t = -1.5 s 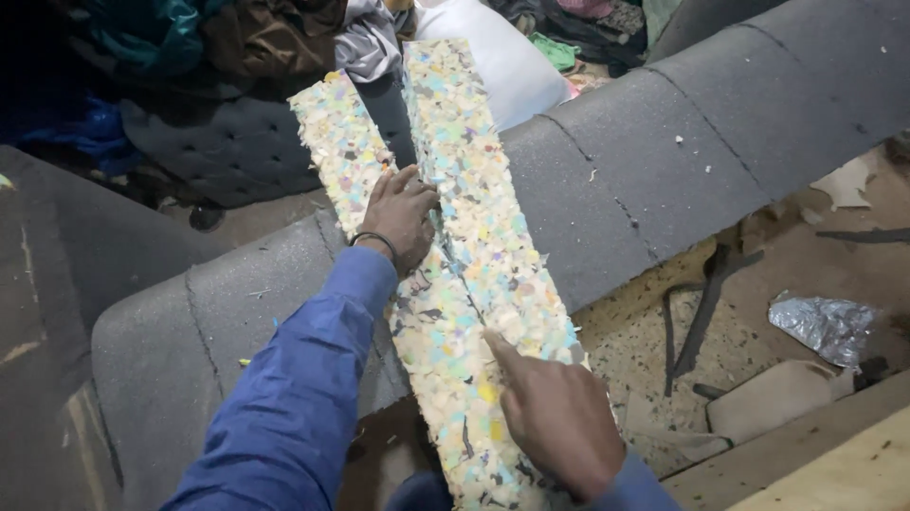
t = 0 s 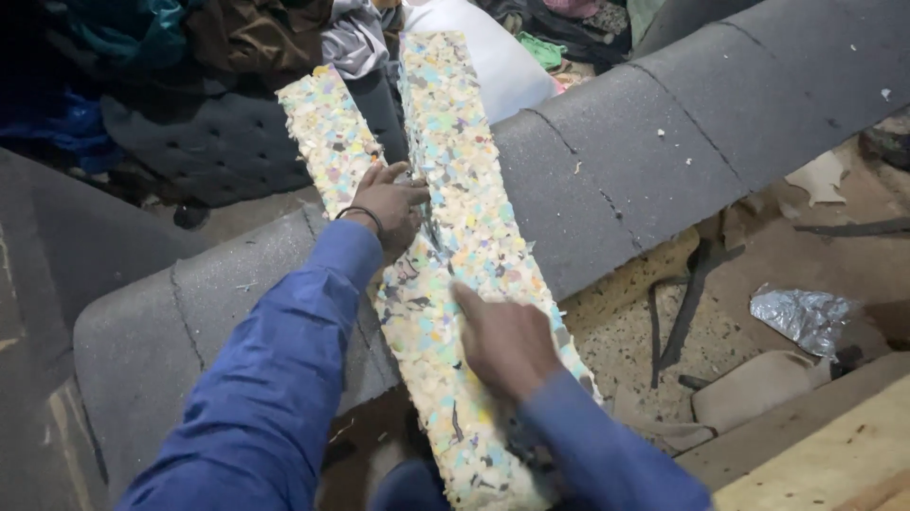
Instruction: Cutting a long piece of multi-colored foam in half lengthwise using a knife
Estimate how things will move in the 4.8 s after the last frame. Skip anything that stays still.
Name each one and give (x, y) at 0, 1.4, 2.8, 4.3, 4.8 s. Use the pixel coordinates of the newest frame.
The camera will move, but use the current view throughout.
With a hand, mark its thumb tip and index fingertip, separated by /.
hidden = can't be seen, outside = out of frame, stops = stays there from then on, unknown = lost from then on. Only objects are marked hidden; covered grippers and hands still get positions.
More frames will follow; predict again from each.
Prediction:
multi-colored foam slab: (448, 270) (450, 268) (386, 181) (461, 223) (463, 286)
long thin knife: (448, 267) hidden (563, 137) (544, 238) (541, 313)
left hand: (413, 213)/(425, 198) (424, 273)/(344, 261) (325, 264)/(277, 223) (429, 296)/(410, 276) (436, 374)/(395, 358)

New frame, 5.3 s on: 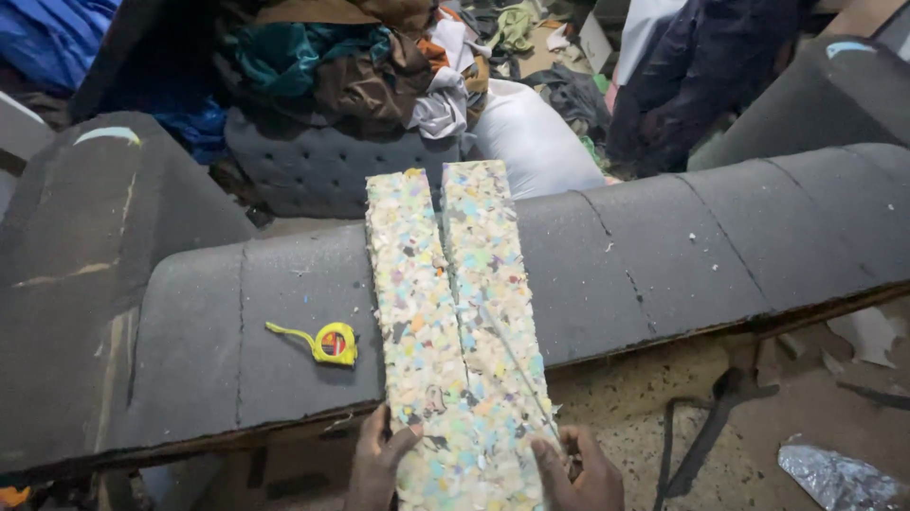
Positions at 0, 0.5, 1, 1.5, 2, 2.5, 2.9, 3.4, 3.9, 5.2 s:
multi-colored foam slab: (462, 348) (462, 353) (464, 358) (473, 372) (473, 367) (472, 365) (475, 366) (481, 375) stops
long thin knife: (523, 376) (538, 368) (554, 359) (552, 356) (529, 366) (523, 363) (538, 364) (527, 397) (534, 396) (487, 421)
left hand: (414, 422)/(401, 400) (413, 422)/(398, 397) (411, 419)/(380, 389) (468, 325)/(466, 319) (458, 322)/(459, 324) (485, 326)/(443, 314) (481, 326)/(457, 312) (495, 327)/(469, 306) (495, 340)/(467, 321) (463, 331)/(468, 316)
right hand: (538, 433)/(552, 448) (540, 432)/(562, 450) (546, 428)/(569, 452) (573, 432)/(564, 406) (557, 446)/(555, 391) (572, 434)/(555, 394) (593, 445)/(578, 396) (568, 496)/(554, 440) (567, 481)/(555, 428) outside/(508, 461)

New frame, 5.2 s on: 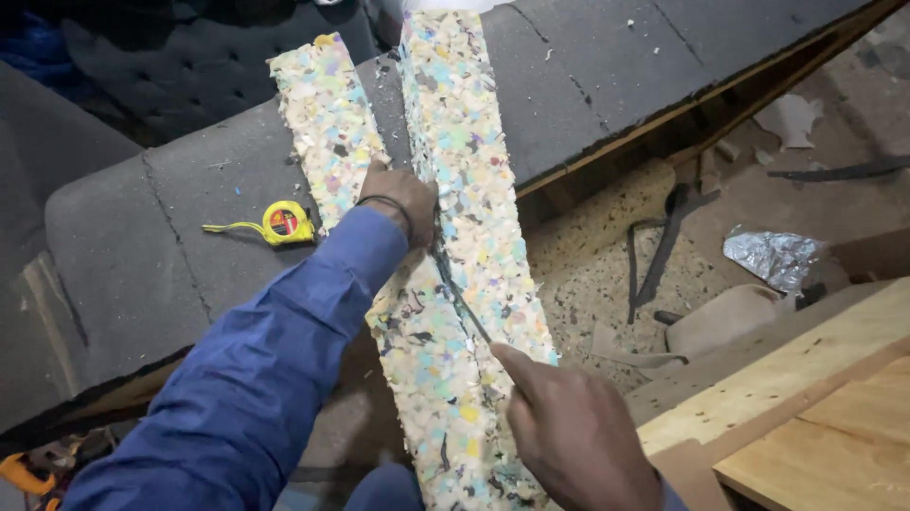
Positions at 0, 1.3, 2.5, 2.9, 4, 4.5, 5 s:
long thin knife: (466, 309) (460, 307) (466, 310) (473, 326) (497, 364) (489, 356) (468, 318)
left hand: (421, 228)/(422, 210) (415, 223)/(416, 201) (419, 220)/(410, 233) (429, 230)/(409, 238) (444, 270)/(420, 287) (429, 280)/(419, 267) (432, 273)/(425, 267)
right hand: (516, 394)/(495, 339) (493, 390)/(474, 337) (512, 376)/(484, 337) (522, 394)/(489, 350) (528, 427)/(508, 370) (536, 436)/(512, 376) (506, 380)/(488, 336)

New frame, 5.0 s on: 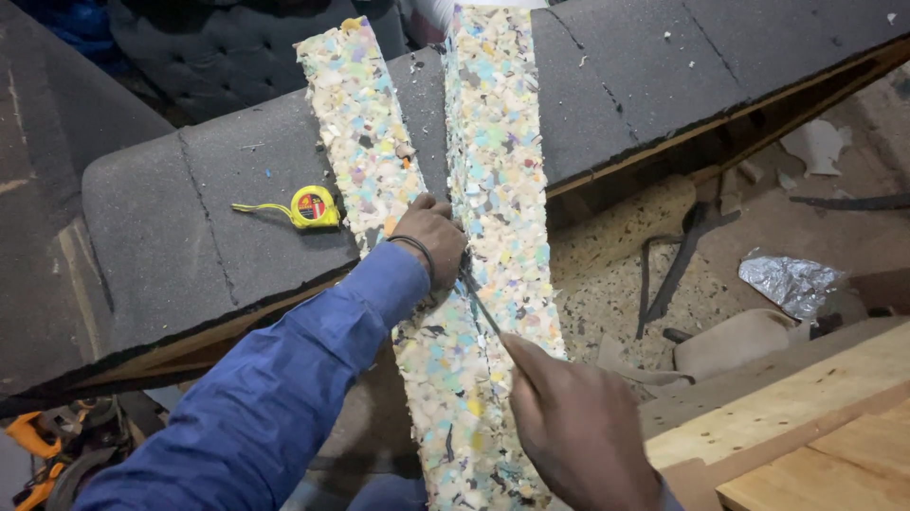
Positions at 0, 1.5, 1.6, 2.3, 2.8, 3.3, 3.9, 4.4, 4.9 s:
long thin knife: (486, 315) (484, 347) (484, 344) (479, 337) (482, 351) (486, 354) (483, 353) (476, 349) (469, 339)
left hand: (449, 269)/(443, 263) (447, 268)/(438, 264) (446, 267)/(436, 266) (443, 270)/(436, 265) (445, 269)/(432, 271) (455, 288)/(437, 302) (460, 286)/(448, 276) stops
right hand: (519, 378)/(504, 334) (525, 438)/(503, 388) (521, 437)/(507, 386) (509, 409)/(496, 368) (522, 451)/(505, 397) (528, 458)/(507, 392) (512, 433)/(498, 384) (497, 432)/(488, 382) (492, 413)/(481, 375)

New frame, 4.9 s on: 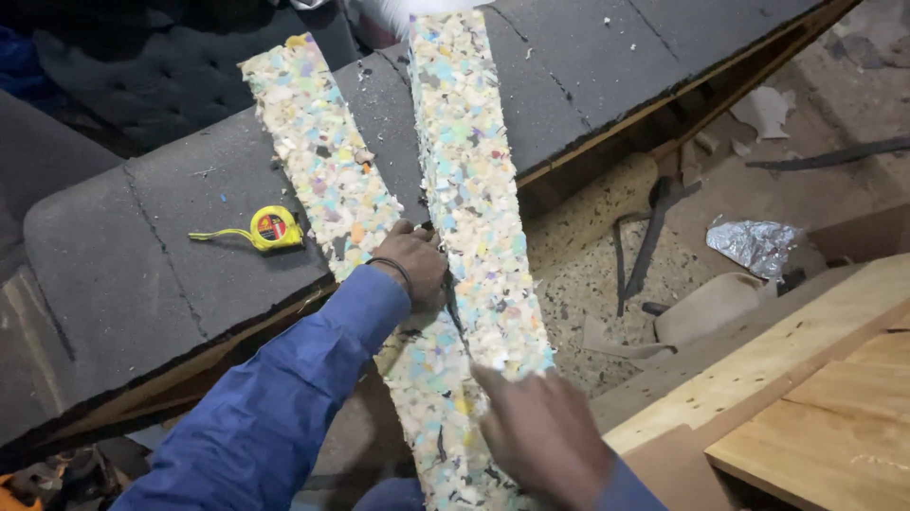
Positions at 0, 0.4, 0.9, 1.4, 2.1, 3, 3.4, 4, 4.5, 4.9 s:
long thin knife: (462, 338) (481, 363) (465, 352) (469, 354) (475, 347) (465, 345) (459, 329) (460, 334) (455, 329) (475, 354)
left hand: (443, 288)/(432, 275) (449, 297)/(432, 312) (442, 313)/(434, 321) (459, 294)/(448, 299) (455, 283)/(441, 295) (460, 290)/(443, 295) (460, 288)/(439, 293) (463, 286)/(446, 287) stops
right hand: (493, 408)/(478, 372) (523, 453)/(498, 398) (496, 416)/(482, 370) (491, 418)/(481, 371) (510, 408)/(493, 363) (496, 412)/(477, 370) (480, 384)/(470, 355) (484, 390)/(473, 360) (478, 376)/(466, 347) (511, 426)/(493, 381)

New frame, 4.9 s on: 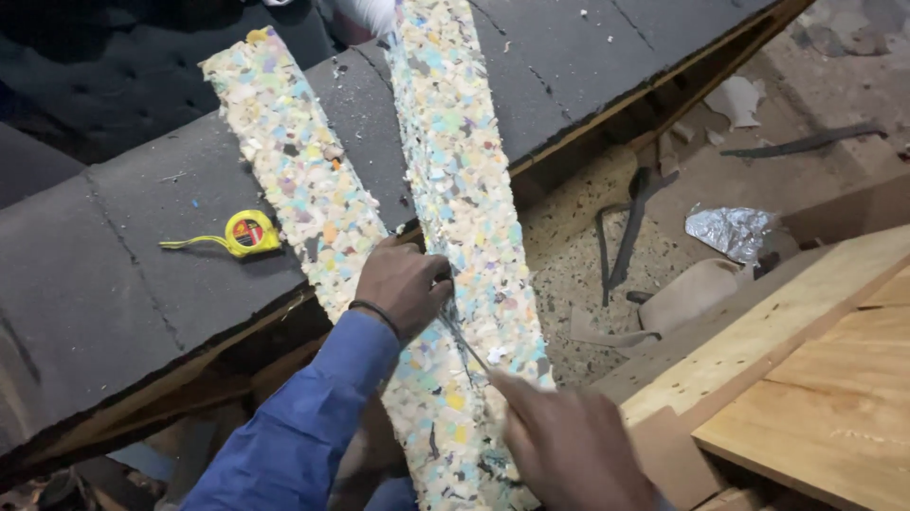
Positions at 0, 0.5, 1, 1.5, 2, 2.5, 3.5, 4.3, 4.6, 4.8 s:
multi-colored foam slab: (455, 258) (455, 260) (454, 261) (460, 262) (454, 263) (451, 263) (442, 272) stops
long thin knife: (471, 349) (480, 376) (484, 397) (481, 401) (477, 398) (479, 405) (486, 401) (500, 405) (482, 379) (480, 376)
left hand: (454, 282)/(438, 280) (453, 284)/(438, 279) (454, 283)/(440, 281) (448, 281)/(438, 292) (440, 308)/(432, 320) (439, 323)/(441, 298) (455, 347)/(436, 349) (478, 323)/(450, 338) stops
right hand: (510, 421)/(490, 375) (528, 454)/(504, 406) (530, 483)/(505, 425) (521, 494)/(491, 428) (517, 488)/(492, 424) (519, 505)/(495, 431) (511, 485)/(502, 430) (537, 485)/(512, 418) (520, 453)/(494, 398) (513, 460)/(494, 402)

